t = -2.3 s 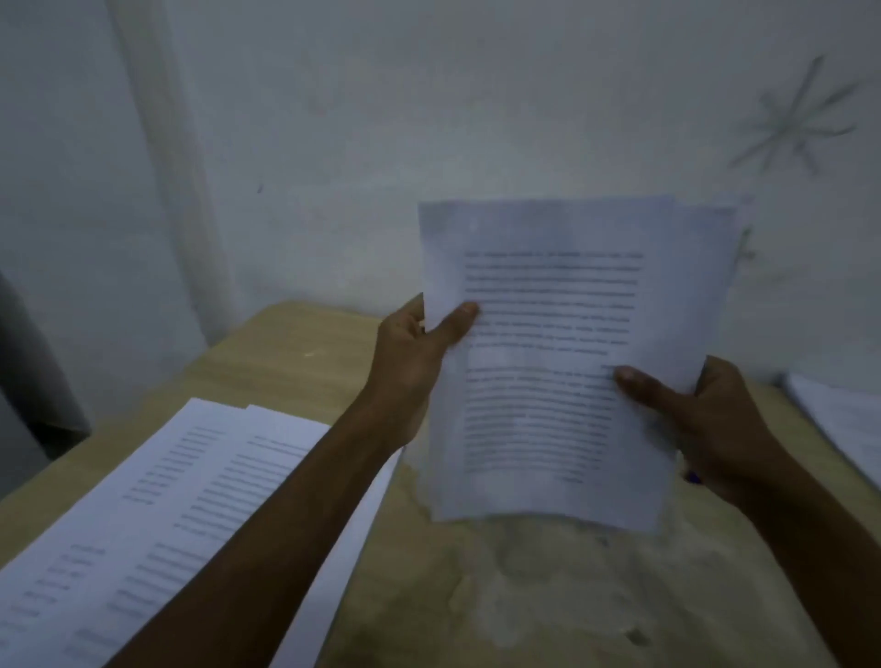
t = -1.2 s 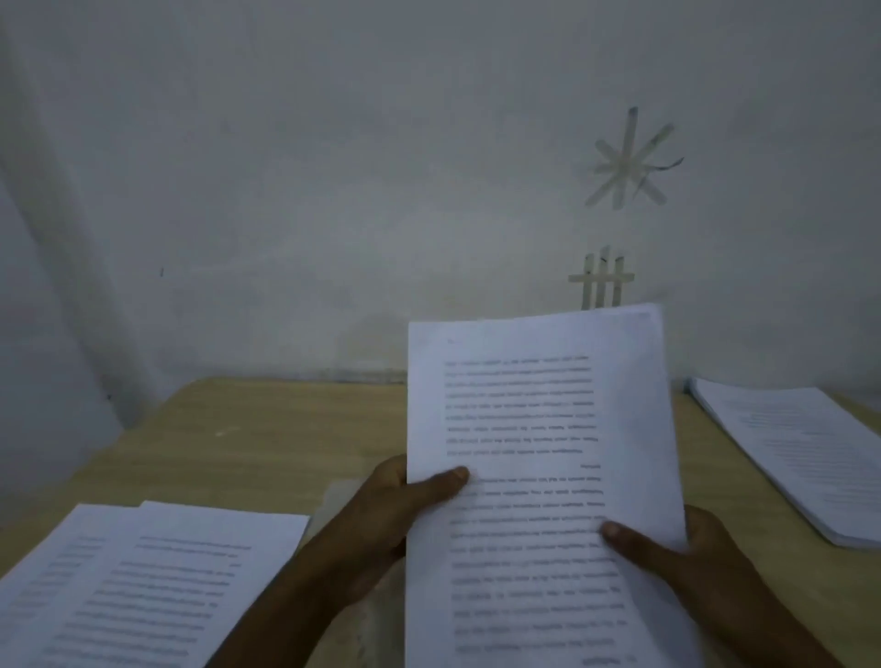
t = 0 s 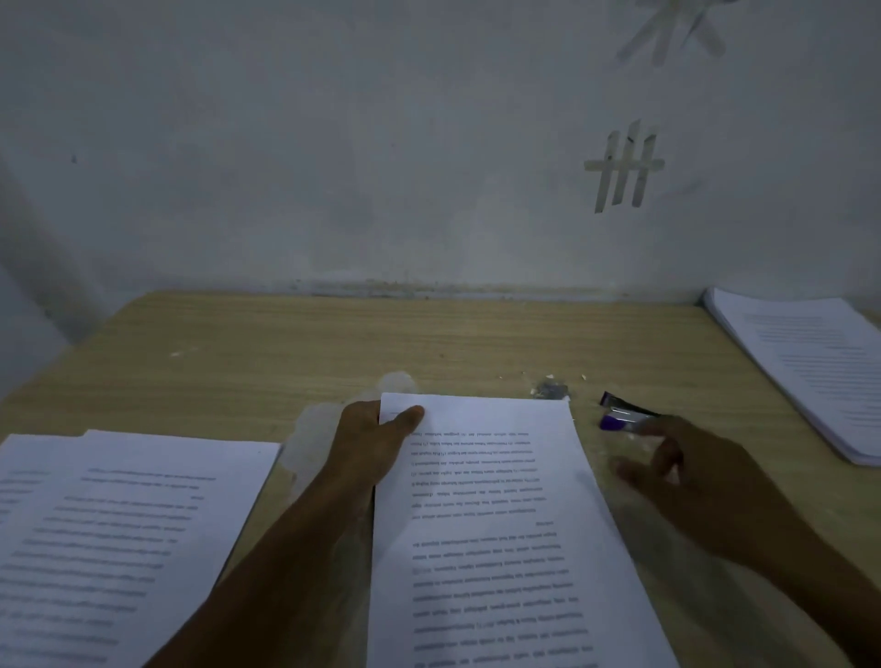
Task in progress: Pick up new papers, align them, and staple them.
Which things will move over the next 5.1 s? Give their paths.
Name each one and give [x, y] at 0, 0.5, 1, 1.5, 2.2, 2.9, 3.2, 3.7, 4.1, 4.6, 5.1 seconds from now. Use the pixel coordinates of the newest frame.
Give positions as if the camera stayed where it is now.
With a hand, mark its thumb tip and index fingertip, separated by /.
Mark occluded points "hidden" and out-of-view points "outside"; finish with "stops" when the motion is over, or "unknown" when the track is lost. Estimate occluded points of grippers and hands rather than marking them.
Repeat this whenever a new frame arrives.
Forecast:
set of printed white papers: [498, 544] [494, 545] [498, 535] [493, 512] [501, 512] [503, 517] [503, 518] [503, 525] [506, 526] [511, 523] [511, 537]
purple and silver stapler: [633, 416] [627, 414] [555, 375] [502, 386] [491, 393] [480, 402] [481, 403] [479, 402] [480, 404] [478, 405] [489, 404]
left hand: [416, 406]/[416, 408] [425, 407]/[425, 411] [435, 402]/[431, 416] [435, 399]/[426, 411] [440, 395]/[437, 406] [445, 399]/[439, 409] [445, 402]/[441, 412] [448, 399]/[445, 405] [446, 400]/[440, 410] stops
right hand: [608, 462]/[626, 427] [600, 426]/[606, 402] [532, 394]/[515, 360] [476, 409]/[456, 378] [463, 420]/[449, 398] [448, 418]/[465, 413] [448, 421]/[465, 414] [448, 421]/[464, 422] [449, 426]/[462, 420] [449, 426]/[468, 423] [466, 439]/[461, 430]

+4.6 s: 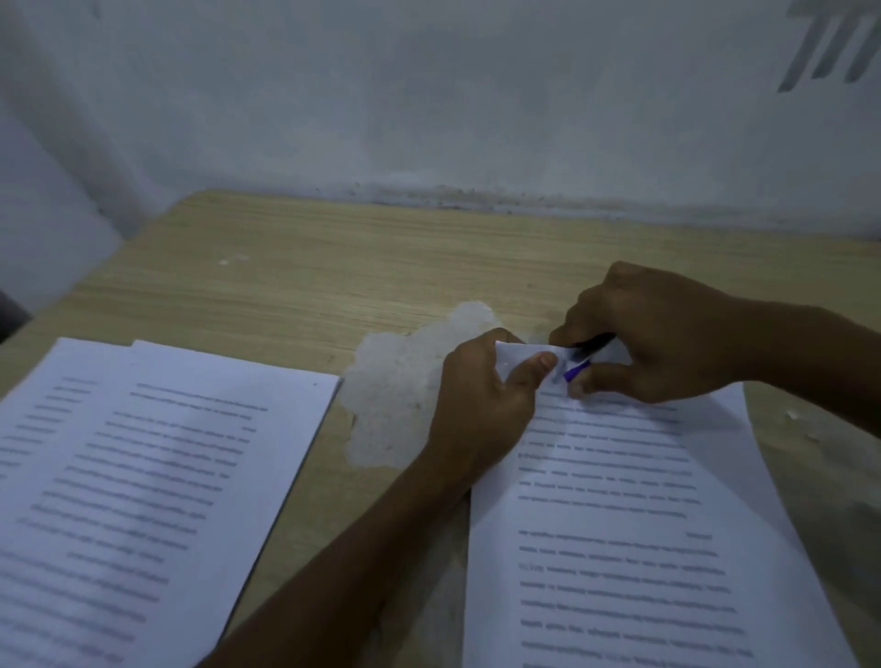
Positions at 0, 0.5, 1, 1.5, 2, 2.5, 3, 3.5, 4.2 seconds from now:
set of printed white papers: [630, 512] [625, 526] [625, 537] [630, 539] [650, 524] [665, 536] [667, 530] [631, 512] [633, 524]
purple and silver stapler: [592, 355] [605, 354] [623, 339] [808, 376] [821, 382] [839, 390] stops
left hand: [551, 344]/[541, 355] [549, 350]/[544, 362] [553, 352]/[545, 368] [554, 353]/[548, 366] [558, 350]/[561, 333] [570, 392]/[574, 401] [567, 390]/[571, 367] [550, 360]/[555, 352] [555, 364]/[555, 350]
right hand: [563, 384]/[577, 378] [576, 398]/[565, 384] [569, 308]/[636, 358] [774, 392]/[759, 366] [714, 377]/[701, 353] [722, 442]/[696, 430] [719, 401]/[708, 379] [673, 390]/[671, 356] [574, 375]/[582, 371]

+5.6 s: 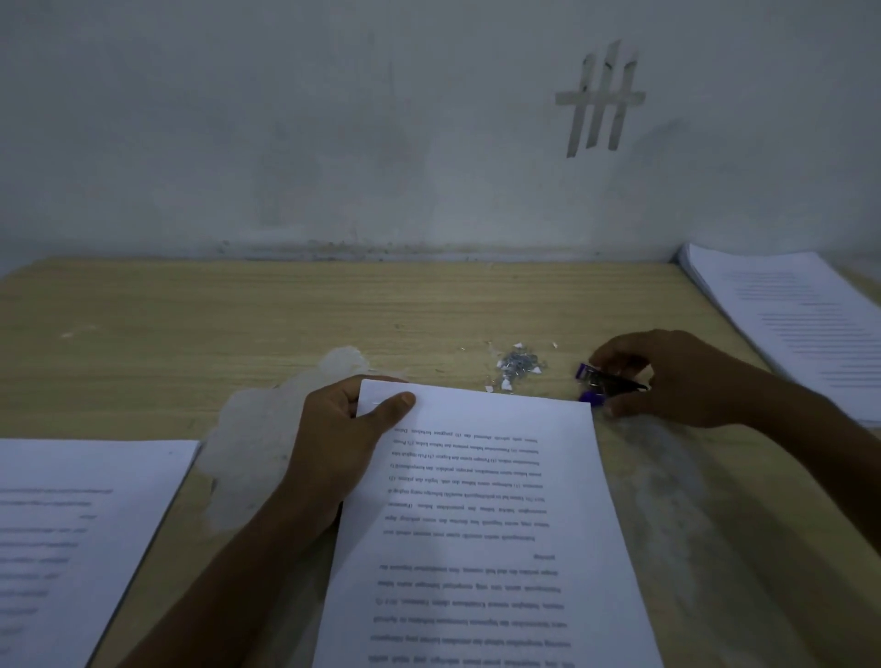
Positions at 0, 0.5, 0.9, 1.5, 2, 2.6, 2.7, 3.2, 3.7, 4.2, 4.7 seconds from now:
set of printed white papers: [476, 537] [469, 540] [466, 534] [462, 541] [465, 549] [470, 552] [472, 554] [484, 542] [509, 556] [512, 550] [483, 514]
purple and silver stapler: [611, 384] [535, 332] [454, 386] [442, 389] [449, 393] [581, 340] [617, 364] [629, 378] [641, 392] stops
left hand: [406, 394]/[406, 383] [401, 393]/[401, 384] [405, 392]/[403, 382] [404, 389]/[402, 382] [406, 393]/[403, 387] [399, 393]/[394, 374] [402, 394]/[396, 371] [407, 391]/[408, 378] [402, 431]/[417, 425] [404, 420]/[416, 408] [391, 369]/[397, 357]
right hand: [598, 410]/[586, 366] [511, 348]/[496, 331] [434, 424]/[423, 394] [418, 423]/[432, 404] [420, 425]/[427, 409] [552, 367]/[544, 331] [589, 388]/[581, 351] [510, 424]/[494, 365] [531, 441]/[523, 433] [530, 417]/[526, 406] [557, 381]/[539, 374]

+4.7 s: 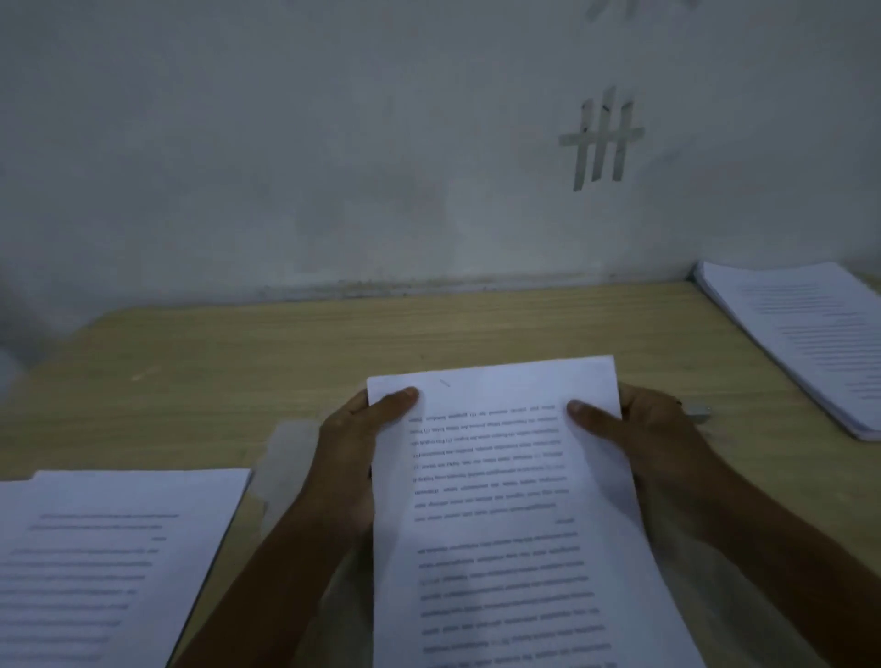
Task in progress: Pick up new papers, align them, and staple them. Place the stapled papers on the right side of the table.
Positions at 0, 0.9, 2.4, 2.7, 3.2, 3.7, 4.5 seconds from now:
set of printed white papers: [509, 530] outside outside [855, 344] stops
set of printed white papers: [99, 567] [99, 567] [99, 567] [99, 567] [99, 567] [99, 567] outside
left hand: [419, 400]/[424, 387] [621, 281]/[603, 297] [710, 287]/[700, 268] [682, 266]/[670, 250] [459, 346]/[460, 333] [175, 495]/[184, 459] [148, 470]/[120, 437]
right hand: [573, 405]/[556, 398] [805, 313]/[789, 317] [832, 285]/[856, 287] [815, 280]/[841, 270] [524, 349]/[538, 327] [276, 469]/[303, 429] [226, 517]/[274, 438]

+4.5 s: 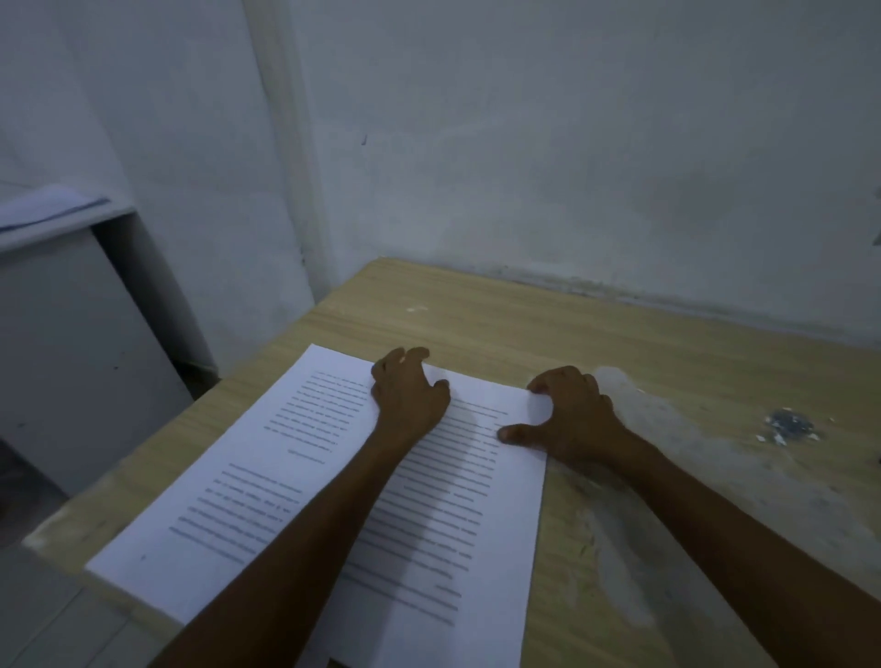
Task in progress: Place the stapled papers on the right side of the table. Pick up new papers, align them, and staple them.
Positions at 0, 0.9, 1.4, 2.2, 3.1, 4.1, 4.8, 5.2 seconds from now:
purple and silver stapler: outside outside outside outside outside [740, 418] [744, 414] [744, 409]
set of printed white papers: [427, 510] outside outside outside [825, 538] [814, 480] [822, 488] [826, 491]
left hand: [442, 376]/[422, 347] [646, 231]/[643, 231] [807, 352]/[770, 340] [704, 382]/[708, 381] [696, 401]/[677, 399] [696, 409]/[703, 401] [704, 410]/[716, 399] [697, 409]/[711, 402]
right hand: [495, 431]/[526, 386] outside/[876, 223] outside outside outside [716, 430]/[703, 417] [713, 435]/[725, 425] [707, 433]/[745, 425]

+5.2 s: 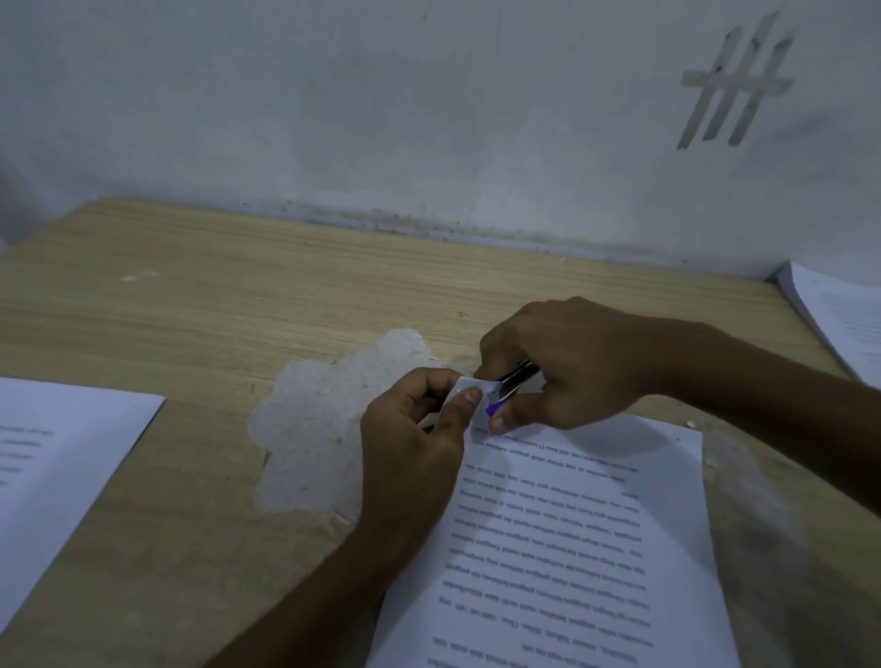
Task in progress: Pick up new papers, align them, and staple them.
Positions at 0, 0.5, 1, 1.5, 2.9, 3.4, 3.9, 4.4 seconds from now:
purple and silver stapler: [513, 388] [507, 385] [496, 403] [517, 391] [698, 402] [720, 412] stops
set of printed white papers: [562, 548] [557, 553] [577, 549] [568, 558] [573, 575] [578, 577] [602, 578] [599, 579]
left hand: [474, 386]/[481, 381] [470, 389]/[479, 383] [462, 385]/[468, 384] [473, 393]/[477, 392] [466, 388]/[477, 389] [465, 388]/[478, 384] [476, 416]/[480, 429] [473, 415]/[483, 425]
right hand: [472, 427]/[511, 413] [466, 422]/[481, 419] [478, 426]/[499, 407] [481, 438]/[491, 422] [675, 425]/[668, 376] [540, 429]/[530, 392] [592, 427]/[576, 415] [582, 417]/[570, 407]

